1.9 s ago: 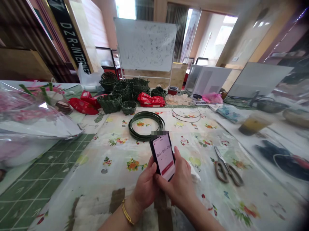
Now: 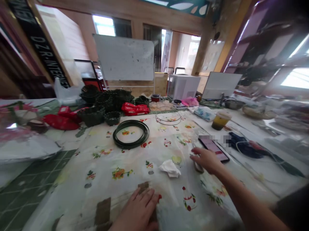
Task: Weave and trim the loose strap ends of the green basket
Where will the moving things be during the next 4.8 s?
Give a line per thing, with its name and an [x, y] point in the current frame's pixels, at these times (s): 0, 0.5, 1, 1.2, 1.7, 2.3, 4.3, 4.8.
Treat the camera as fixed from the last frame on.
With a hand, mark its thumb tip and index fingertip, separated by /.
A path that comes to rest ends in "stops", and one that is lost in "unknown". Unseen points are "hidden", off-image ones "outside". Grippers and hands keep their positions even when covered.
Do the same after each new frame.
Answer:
brown-handled scissors: [197, 160] [197, 160] [195, 158] [186, 163] [188, 162] [176, 143] [147, 139] [147, 139]
coil of green strap: [131, 133] [131, 133] [129, 136] [124, 139] [124, 139] [115, 148] [117, 137] [118, 136]
left hand: [153, 225]/[162, 198] [127, 146]/[127, 142] [117, 138]/[113, 137] [112, 140]/[109, 139] [112, 127]/[110, 126] [158, 158]/[156, 162] [120, 156]/[119, 157] unknown
right hand: [192, 156]/[191, 153] [175, 142]/[177, 138] [196, 169]/[193, 165] [193, 172]/[189, 165] [190, 167]/[192, 169] [167, 153]/[167, 146] [145, 120]/[147, 119] [124, 92]/[126, 90]

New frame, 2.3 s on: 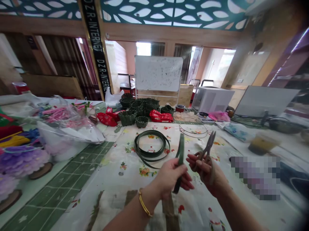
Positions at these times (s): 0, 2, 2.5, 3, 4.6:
brown-handled scissors: [207, 154] [174, 145] [174, 145] [174, 145] [194, 170]
coil of green strap: [152, 145] [148, 138] stops
green woven basket with loose ends: [151, 105] [151, 105] [150, 104] [157, 97] [168, 166]
left hand: [190, 162]/[186, 167] [148, 155]/[146, 156] unknown
right hand: [197, 161]/[196, 156] [170, 128]/[172, 127] [154, 101]/[155, 99] [164, 96]/[164, 92] [194, 169]/[193, 165]

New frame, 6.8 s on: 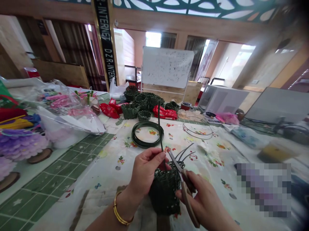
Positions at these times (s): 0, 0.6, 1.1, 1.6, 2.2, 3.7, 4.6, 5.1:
brown-handled scissors: [182, 180] [180, 179] [184, 182] [185, 182] [188, 182] hidden [212, 189] [212, 189]
green woven basket with loose ends: [166, 189] [164, 192] [166, 193] [165, 192] [168, 192] [165, 173] [172, 182] [164, 193]
thin green strap piece: [160, 125] [164, 124] [167, 125] [167, 119] [175, 122] [151, 153] stops
left hand: [167, 153]/[164, 153] [168, 156]/[168, 156] [171, 157]/[170, 160] [170, 157]/[169, 158] [175, 161]/[175, 160] [176, 191]/[183, 177] [166, 170]/[164, 152] [161, 178]/[167, 159]
right hand: [175, 189]/[183, 190] [173, 190]/[183, 192] [176, 191]/[186, 193] [175, 189]/[186, 194] [180, 184]/[185, 191] [197, 192]/[193, 182] [202, 182]/[198, 175] [189, 195]/[184, 197]

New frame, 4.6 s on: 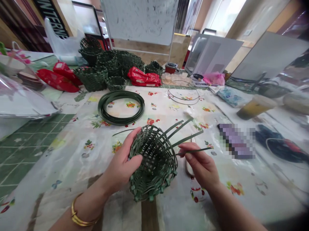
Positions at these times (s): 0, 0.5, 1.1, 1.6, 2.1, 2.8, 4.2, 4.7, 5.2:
green woven basket with loose ends: [152, 162] [140, 180] [135, 173] [137, 177] [141, 177] [143, 176] [142, 178] [139, 176] [139, 176]
left hand: [143, 150]/[141, 128] [134, 165]/[144, 137] [134, 151]/[141, 130] [136, 155]/[144, 131] [137, 156]/[143, 132] [140, 152]/[143, 132] [139, 151]/[144, 132] [138, 152]/[147, 134] [136, 150]/[145, 133]
right hand: [187, 154]/[183, 148] [172, 173]/[166, 176] [179, 177]/[169, 168] [171, 175]/[171, 180] [162, 170]/[176, 179] [160, 164]/[169, 174] [166, 174]/[160, 171] [164, 169]/[157, 170] [165, 178]/[160, 172]

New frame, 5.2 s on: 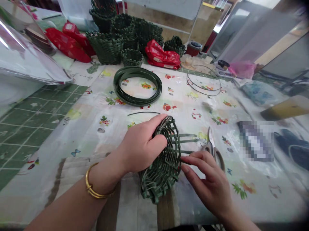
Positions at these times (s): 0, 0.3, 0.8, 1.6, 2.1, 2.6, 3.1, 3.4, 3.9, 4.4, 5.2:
green woven basket with loose ends: [160, 160] [155, 157] [154, 160] [155, 157] [157, 161] [158, 163] [161, 169] [161, 167] [161, 164] [163, 165] [162, 162]
left hand: [162, 133]/[170, 117] [158, 131]/[169, 116] [160, 132]/[173, 118] [161, 132]/[174, 118] [164, 137]/[175, 118] [163, 138]/[175, 120] [168, 143]/[177, 122] [166, 140]/[175, 120] [164, 139]/[173, 119] [166, 139]/[173, 119] [164, 135]/[172, 120]
right hand: [186, 166]/[182, 160] [187, 164]/[180, 161] [184, 170]/[182, 163] [189, 168]/[186, 165] [188, 170]/[185, 167] [188, 170]/[183, 167] [185, 170]/[179, 168] [191, 170]/[184, 163] [203, 165]/[193, 159] [184, 166]/[187, 171] [184, 164]/[188, 168]

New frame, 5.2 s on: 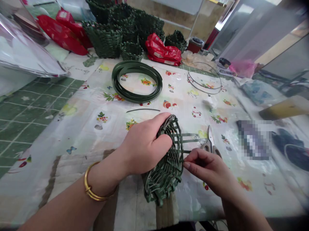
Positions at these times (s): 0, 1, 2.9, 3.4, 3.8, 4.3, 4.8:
brown-handled scissors: [211, 144] [211, 144] hidden [212, 170] [212, 172] [202, 163] [217, 174]
left hand: [165, 133]/[173, 117] [168, 136]/[173, 116] [172, 134]/[182, 134] [171, 130]/[179, 134] unknown
right hand: [184, 163]/[188, 166] [211, 160]/[214, 160] unknown

